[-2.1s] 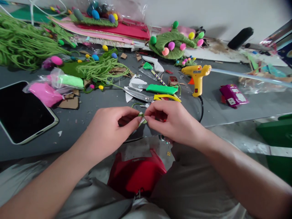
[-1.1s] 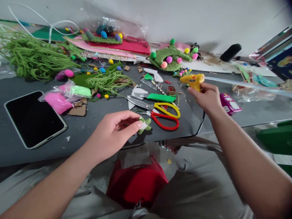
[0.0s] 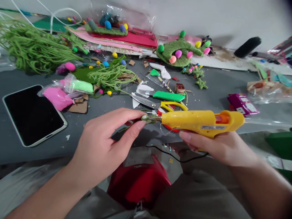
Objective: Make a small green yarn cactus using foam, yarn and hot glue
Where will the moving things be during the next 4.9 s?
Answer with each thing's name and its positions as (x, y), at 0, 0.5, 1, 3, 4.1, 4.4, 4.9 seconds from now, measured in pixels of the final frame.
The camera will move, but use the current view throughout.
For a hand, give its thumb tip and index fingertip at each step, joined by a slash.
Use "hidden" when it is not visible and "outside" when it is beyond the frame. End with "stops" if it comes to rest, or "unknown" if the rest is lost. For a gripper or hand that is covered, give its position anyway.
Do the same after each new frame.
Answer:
small green yarn-wrapped foam star: (149, 118) (149, 118) (149, 118) (149, 120) (153, 122) (153, 125) (153, 125)
yellow hot glue gun: (205, 123) (205, 124) (204, 124) hidden (234, 89) stops
left hand: (143, 124)/(143, 119) (143, 124)/(143, 119) (143, 124)/(143, 119) (138, 125)/(144, 120) (143, 128)/(148, 123) (143, 130)/(150, 126) (142, 132)/(148, 127)

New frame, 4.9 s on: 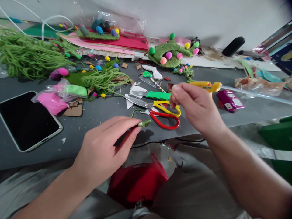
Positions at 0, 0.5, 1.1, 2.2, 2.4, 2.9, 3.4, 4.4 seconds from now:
small green yarn-wrapped foam star: (145, 123) (146, 124) (145, 123) (140, 119) stops
right hand: (173, 88)/(176, 105) (182, 79)/(183, 89) (167, 100)/(172, 101) (164, 108)/(170, 106) (163, 108)/(167, 107) (163, 111)/(169, 109) (161, 114)/(165, 113) (157, 116)/(157, 119)

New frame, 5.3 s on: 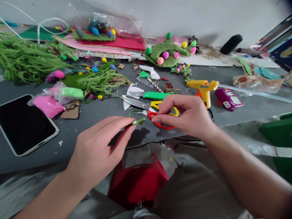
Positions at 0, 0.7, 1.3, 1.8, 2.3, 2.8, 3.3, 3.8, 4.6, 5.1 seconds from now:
left hand: (130, 129)/(134, 124) (131, 128)/(136, 123) (132, 128)/(136, 123) (132, 128)/(138, 123) (133, 128)/(139, 124) (133, 129)/(138, 124) (131, 129)/(138, 125) (133, 129)/(138, 124) (132, 129)/(136, 124) (135, 128)/(138, 123)
right hand: (153, 121)/(161, 119) (153, 121)/(159, 120) (154, 124)/(162, 121) (155, 119)/(159, 120) (154, 119)/(153, 123) (144, 130)/(156, 127) (144, 123)/(150, 124) (153, 112)/(151, 116) (181, 80)/(185, 81) (143, 132)/(140, 120)

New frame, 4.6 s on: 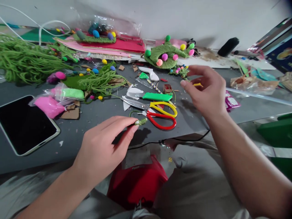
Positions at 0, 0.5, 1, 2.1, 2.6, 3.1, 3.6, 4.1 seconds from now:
left hand: (132, 129)/(136, 124) (135, 128)/(137, 123) (137, 131)/(138, 125) (138, 130)/(140, 126) (138, 130)/(139, 127) (136, 126)/(134, 123) stops
right hand: (179, 82)/(183, 83) (142, 132)/(139, 120) (143, 127)/(137, 124) (146, 128)/(140, 126) (149, 122)/(144, 122) (142, 140)/(135, 109) (140, 138)/(134, 121) (140, 140)/(134, 119)

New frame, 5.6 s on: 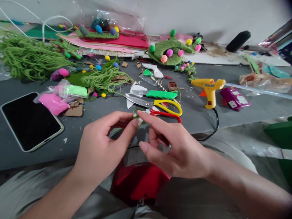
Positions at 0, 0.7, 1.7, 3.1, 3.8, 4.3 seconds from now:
small green yarn-wrapped foam star: (139, 119) (139, 120) (145, 123) (142, 115) (144, 122) (145, 124)
loose green yarn strand: (136, 109) (136, 109) (136, 109) (136, 109) (136, 109) (128, 114)
left hand: (139, 123)/(138, 121) (138, 123)/(137, 119) (147, 123)/(145, 121) (134, 112)/(133, 114) (130, 122)/(124, 123) (110, 114)/(110, 119)
right hand: (144, 147)/(136, 113) (142, 146)/(135, 113) (149, 122)/(144, 117) (147, 117)/(146, 112) (149, 122)/(147, 118) (150, 124)/(146, 121)

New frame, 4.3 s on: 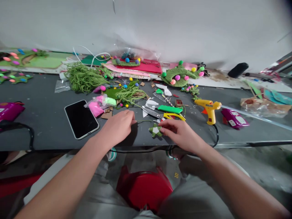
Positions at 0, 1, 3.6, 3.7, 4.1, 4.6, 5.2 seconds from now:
loose green yarn strand: (143, 122) (149, 99) (162, 80) (156, 79) (145, 76) (158, 96) (153, 100)
left hand: (132, 119)/(132, 123) (132, 107)/(132, 101) (132, 96)/(134, 92) (136, 94)/(135, 84) (142, 89)/(138, 73) (158, 107)/(153, 111) (142, 108)/(142, 102)
right hand: (160, 129)/(158, 128) (173, 100)/(171, 103) unknown

